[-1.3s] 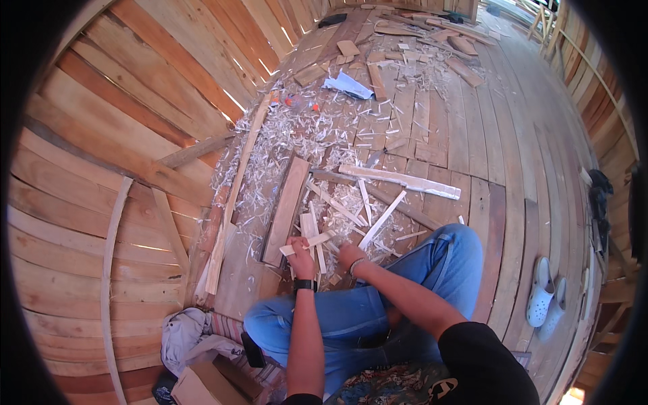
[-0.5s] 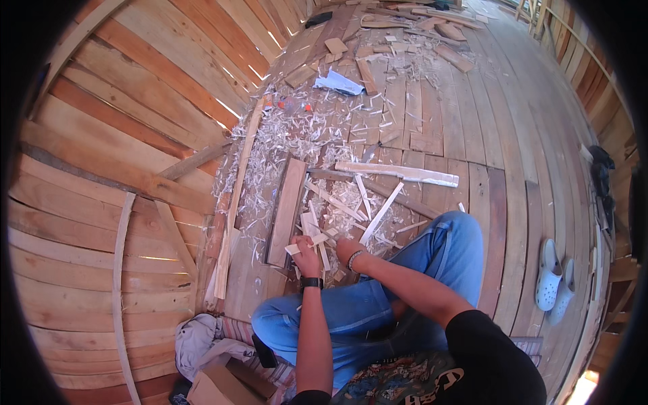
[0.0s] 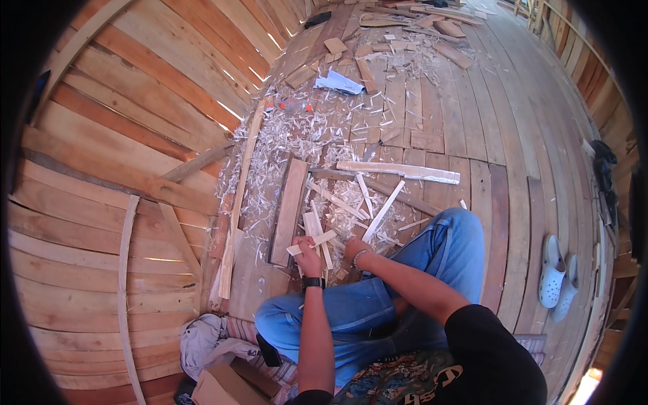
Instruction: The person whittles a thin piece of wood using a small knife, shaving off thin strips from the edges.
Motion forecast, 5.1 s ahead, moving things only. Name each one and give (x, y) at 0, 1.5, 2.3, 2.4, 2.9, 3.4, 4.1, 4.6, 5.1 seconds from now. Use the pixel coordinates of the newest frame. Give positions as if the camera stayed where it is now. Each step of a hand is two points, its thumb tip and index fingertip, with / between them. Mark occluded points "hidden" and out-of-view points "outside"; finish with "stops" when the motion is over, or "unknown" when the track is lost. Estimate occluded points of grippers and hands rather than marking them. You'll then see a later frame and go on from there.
thin pale wood strip: (312, 242) (317, 238) (315, 242) (315, 239) (319, 258) (375, 265) (377, 278) (408, 267) (404, 257)
curved knife with wooden handle: (340, 242) (350, 236) (336, 241) (349, 238) (365, 170) (392, 160) (407, 153) (434, 149) (441, 152)
left hand: (302, 240)/(306, 243) (307, 234)/(313, 239) (305, 239)/(310, 243) (305, 237)/(310, 240) (301, 282)/(309, 281) (374, 322)/(369, 314) (369, 352)/(365, 339) (397, 336)/(386, 317) (385, 318)/(382, 308)
right hand: (349, 250)/(350, 246) (355, 244)/(360, 242) (345, 251)/(348, 248) (358, 246)/(360, 245) (359, 191)/(358, 195) (383, 201)/(378, 192) (402, 195)/(388, 188) (422, 194)/(412, 188) (428, 197)/(416, 192)

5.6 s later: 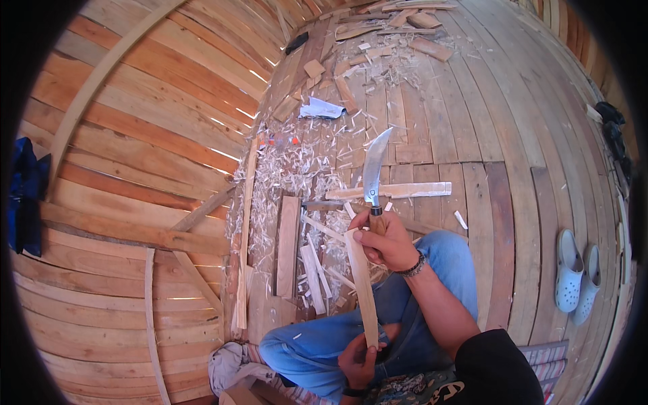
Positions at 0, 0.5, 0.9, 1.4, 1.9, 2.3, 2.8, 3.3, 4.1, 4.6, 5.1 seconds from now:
thin pale wood strip: (363, 288) (361, 297) (341, 292) (325, 287) (329, 265) (350, 233) (378, 238) (403, 249) (357, 234) (349, 239) (341, 248)
curved knife with wooden handle: (373, 188) (362, 196) (338, 217) (323, 237) (342, 223) (385, 196) (360, 209) (376, 204) (378, 192) (371, 197) (362, 203)
left hand: (371, 346)/(367, 332) (378, 348)/(373, 327) (368, 343)/(361, 325) (354, 335)/(345, 315) (323, 337)/(311, 319) (308, 331)/(290, 325) (309, 330)/(292, 327) (309, 330)/(291, 326) (318, 328)/(311, 317) (334, 301)/(315, 288) (330, 306)/(328, 299)
right hand: (355, 234)/(352, 231) (344, 246)/(346, 225) (339, 275)/(329, 239) (333, 297)/(320, 257) (330, 271)/(333, 245) (355, 231)/(365, 215) (376, 226)/(353, 211) (415, 246)/(366, 218) (358, 235)/(363, 222) (347, 243)/(357, 227) (341, 253)/(352, 234)

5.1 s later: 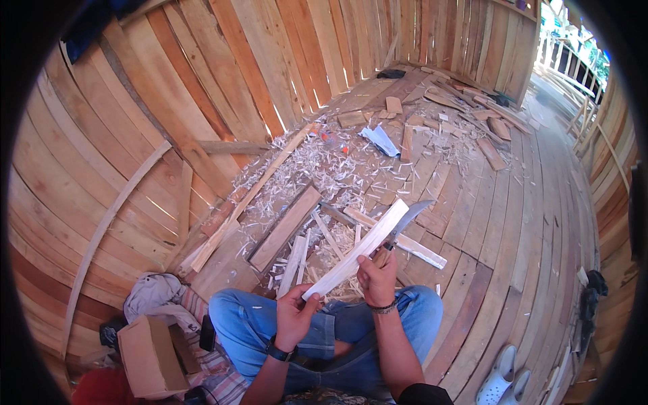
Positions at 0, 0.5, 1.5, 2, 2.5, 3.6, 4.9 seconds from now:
thin pale wood strip: (358, 253) (358, 250) (351, 250) (310, 255) (330, 260) (318, 263) (314, 263)
curved knife with wooden handle: (398, 230) (397, 227) (383, 229) (379, 248) (391, 262) (360, 251) (351, 250)
left hand: (317, 295)/(318, 289) (327, 298)/(327, 290) (329, 294)/(332, 290) (309, 284)/(314, 283) (304, 285)/(308, 280) (296, 273)/(299, 266) (315, 266)/(284, 264)
right hand: (359, 256)/(374, 248) (359, 256)/(373, 247) (349, 256)/(363, 249) (380, 250)/(387, 245) (394, 237)/(397, 233) (334, 260)/(365, 245) (334, 253)/(354, 248)

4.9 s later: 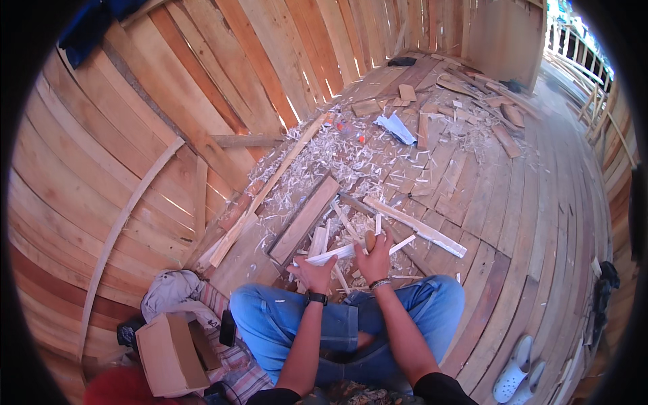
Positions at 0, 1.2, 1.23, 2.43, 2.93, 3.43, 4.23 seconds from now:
thin pale wood strip: (334, 255) (338, 275) stops
curved knife with wooden handle: (371, 241) (362, 253) (362, 253) stops
left hand: (334, 258)/(304, 257) (343, 277)/(314, 275) (343, 277)/(314, 275) (345, 277)/(314, 276) (342, 273)/(312, 276) (341, 272)/(312, 277) (337, 278)/(313, 279)
right hand: (354, 244)/(374, 239) (361, 249)/(360, 247) (361, 249)/(360, 247) (356, 253)/(355, 249) stops

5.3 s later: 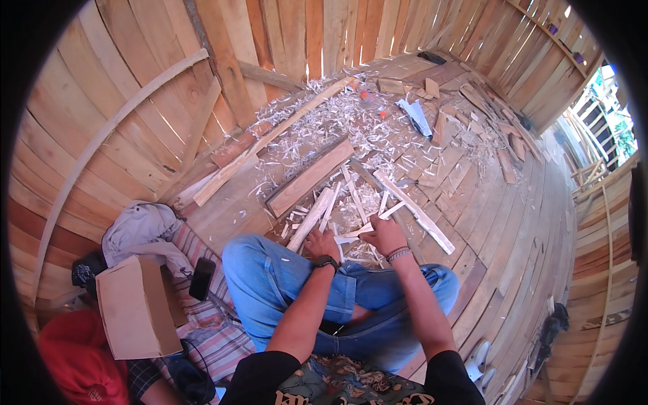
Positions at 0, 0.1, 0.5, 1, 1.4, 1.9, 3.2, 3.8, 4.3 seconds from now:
thin pale wood strip: (343, 239) (347, 238) (351, 238) stops
right hand: (364, 237)/(375, 229) (366, 238)/(373, 232) (368, 245)/(373, 242) (371, 249)/(376, 247) (369, 250)/(376, 248) (371, 252)/(377, 251) (370, 250)/(376, 248) (371, 241)/(376, 238) (370, 253)/(376, 251)

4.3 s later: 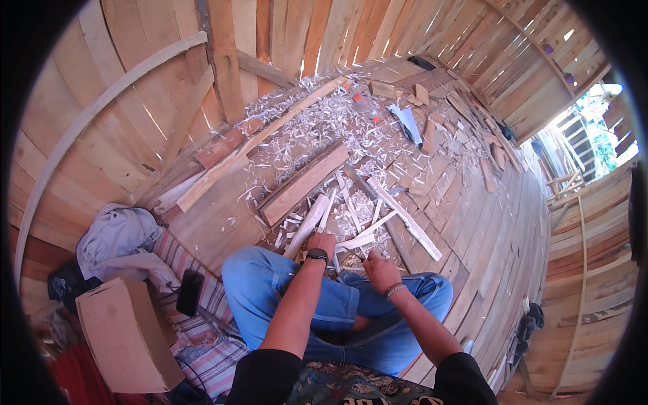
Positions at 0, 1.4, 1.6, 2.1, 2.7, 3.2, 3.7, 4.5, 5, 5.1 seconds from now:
thin pale wood strip: (347, 245) (348, 245) (346, 244) (339, 238) (398, 223) (402, 220) (396, 217) (404, 230) (404, 227) (406, 234)
curved knife with wooden handle: (362, 256) (370, 254) (365, 257) (369, 256) (426, 263) (427, 268) (416, 277) (414, 293) (423, 280) (430, 278)
left hand: (330, 249)/(329, 245) (330, 249)/(330, 245) (327, 247)/(328, 243) (334, 246)/(337, 237) (378, 257)/(385, 231) (377, 259)/(381, 268) (376, 258)/(374, 265) (377, 256)/(375, 246) (382, 261)/(379, 262) (383, 265)/(380, 266)
right hand: (366, 261)/(371, 259) (373, 256)/(379, 253) (367, 263)/(375, 262) (377, 261)/(382, 259) (443, 281)/(448, 268) (452, 290)/(458, 274) (423, 305)/(428, 292) (422, 312)/(407, 322) (434, 301)/(444, 292) (446, 296)/(455, 285)

